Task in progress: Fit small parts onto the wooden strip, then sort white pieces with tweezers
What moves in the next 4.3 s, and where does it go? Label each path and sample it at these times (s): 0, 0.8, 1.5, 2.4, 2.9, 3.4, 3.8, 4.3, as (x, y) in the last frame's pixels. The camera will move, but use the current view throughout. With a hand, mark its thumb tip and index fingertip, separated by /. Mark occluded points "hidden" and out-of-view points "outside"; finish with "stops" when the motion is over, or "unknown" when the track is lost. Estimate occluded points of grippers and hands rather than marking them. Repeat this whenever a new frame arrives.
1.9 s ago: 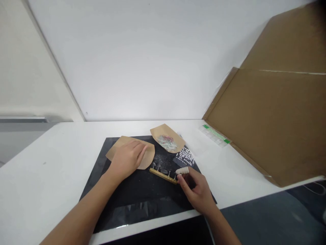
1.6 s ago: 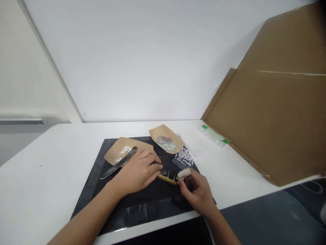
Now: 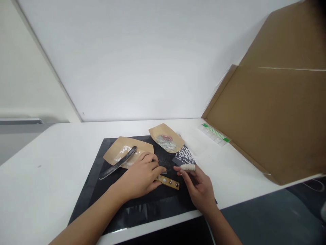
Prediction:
left hand: (162, 181)/(167, 171) (163, 184)/(165, 171) (165, 182)/(164, 173) (163, 178)/(159, 174) (165, 183)/(161, 173) (147, 152)/(155, 149) (143, 152)/(153, 147) (140, 152)/(148, 138)
right hand: (182, 172)/(180, 169) (175, 175)/(176, 166) (170, 177)/(168, 171) (169, 176)/(167, 171) (167, 175)/(168, 171) (188, 167)/(183, 165) (184, 131)/(175, 113) (176, 145)/(174, 137)

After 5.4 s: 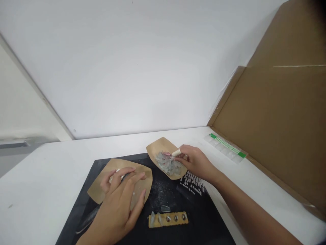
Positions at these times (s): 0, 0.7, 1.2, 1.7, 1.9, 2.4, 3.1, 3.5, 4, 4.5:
clear sheet of white adhesive tabs: (193, 184) (193, 184) (193, 184) (193, 184) (193, 184) (193, 182) (196, 176) (201, 160) (191, 195) (166, 233)
left hand: (141, 190)/(145, 176) (136, 184)/(148, 174) (139, 185)/(146, 168) (138, 185)/(143, 171) (139, 186)/(143, 172) (138, 186)/(142, 173) (141, 191)/(145, 177) (143, 193)/(149, 187) (144, 198)/(156, 179) (158, 221)/(160, 197)
right hand: (175, 157)/(180, 160) (176, 155)/(183, 159) (201, 142)/(202, 146) (195, 175)/(199, 168) (199, 166)/(201, 164) (192, 181)/(197, 164) (198, 173)/(200, 165) (201, 158)/(208, 130) (187, 179)/(186, 150) (161, 237)/(173, 196)

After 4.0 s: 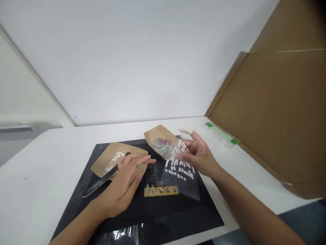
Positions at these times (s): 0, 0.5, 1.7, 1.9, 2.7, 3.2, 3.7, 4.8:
clear sheet of white adhesive tabs: (180, 168) (158, 197) (161, 193) (162, 192) (161, 197) (171, 181) (190, 166) (189, 160)
small white adhesive tab: hidden hidden (151, 181) (152, 180) (153, 177) (147, 170) (152, 173) (157, 182)
left hand: (140, 172)/(150, 158) (150, 187)/(153, 170) (155, 186)/(158, 181) (154, 185)/(158, 182) (151, 178)/(153, 179) (144, 171)/(145, 171) (148, 175)/(148, 174) (154, 186)/(156, 185)
right hand: (177, 155)/(180, 133) (153, 199)/(165, 171) (158, 186)/(166, 168) (157, 186)/(165, 167) (158, 186)/(162, 164) (169, 166)/(167, 144) (188, 155)/(197, 147) (162, 186)/(162, 179)

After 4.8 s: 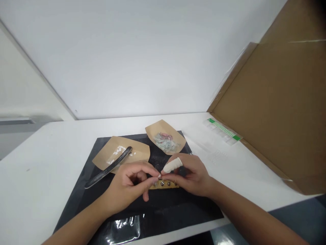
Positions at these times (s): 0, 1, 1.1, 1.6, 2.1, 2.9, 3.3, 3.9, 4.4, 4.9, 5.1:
small white adhesive tab: (159, 176) (160, 178) (160, 178) (164, 184) stops
left hand: (156, 179)/(159, 178) (158, 179)/(158, 178) (157, 178)/(158, 176) (163, 190)/(164, 180) (161, 183)/(162, 179) (161, 183)/(161, 179) (161, 182)/(161, 179) (163, 183)/(162, 185) (162, 183)/(162, 190) (157, 178)/(164, 176) (153, 175)/(162, 172)
right hand: (164, 179)/(165, 173) (164, 182)/(169, 179) (165, 182)/(169, 179) (169, 183)/(171, 179) (167, 183)/(167, 179) (166, 181)/(169, 180) (168, 177)/(168, 180) (170, 170)/(174, 171) (204, 138)/(204, 148) (195, 154)/(202, 152) (195, 158)/(193, 156)

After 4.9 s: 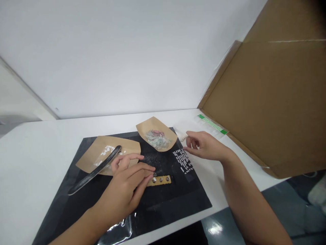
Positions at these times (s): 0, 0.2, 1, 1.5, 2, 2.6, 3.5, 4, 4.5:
small white adhesive tab: hidden hidden hidden hidden hidden (173, 155) (156, 171) stops
right hand: (186, 148)/(193, 146) (186, 153)/(184, 151) (180, 154)/(178, 152) (179, 154)/(179, 152) (179, 154)/(177, 152) (177, 154)/(175, 153) (157, 171)/(160, 159) (156, 170)/(159, 160) (156, 174)/(160, 161)

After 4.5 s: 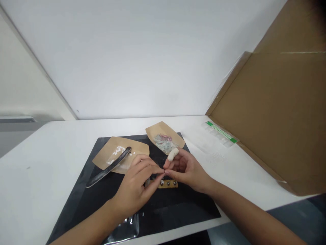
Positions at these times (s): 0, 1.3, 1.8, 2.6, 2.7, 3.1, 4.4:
small white adhesive tab: (165, 172) (168, 177) (174, 181) (170, 182) stops
left hand: (162, 174)/(166, 173) (165, 177)/(168, 176) (166, 187)/(167, 165) (168, 181)/(169, 163) (168, 182)/(168, 162) (168, 181)/(168, 161) (170, 179)/(170, 164)
right hand: (166, 175)/(169, 164) (170, 179)/(172, 168) (178, 180)/(175, 173) (175, 183)/(174, 178) (175, 183)/(174, 178) (175, 183)/(175, 179) (176, 183)/(175, 183)

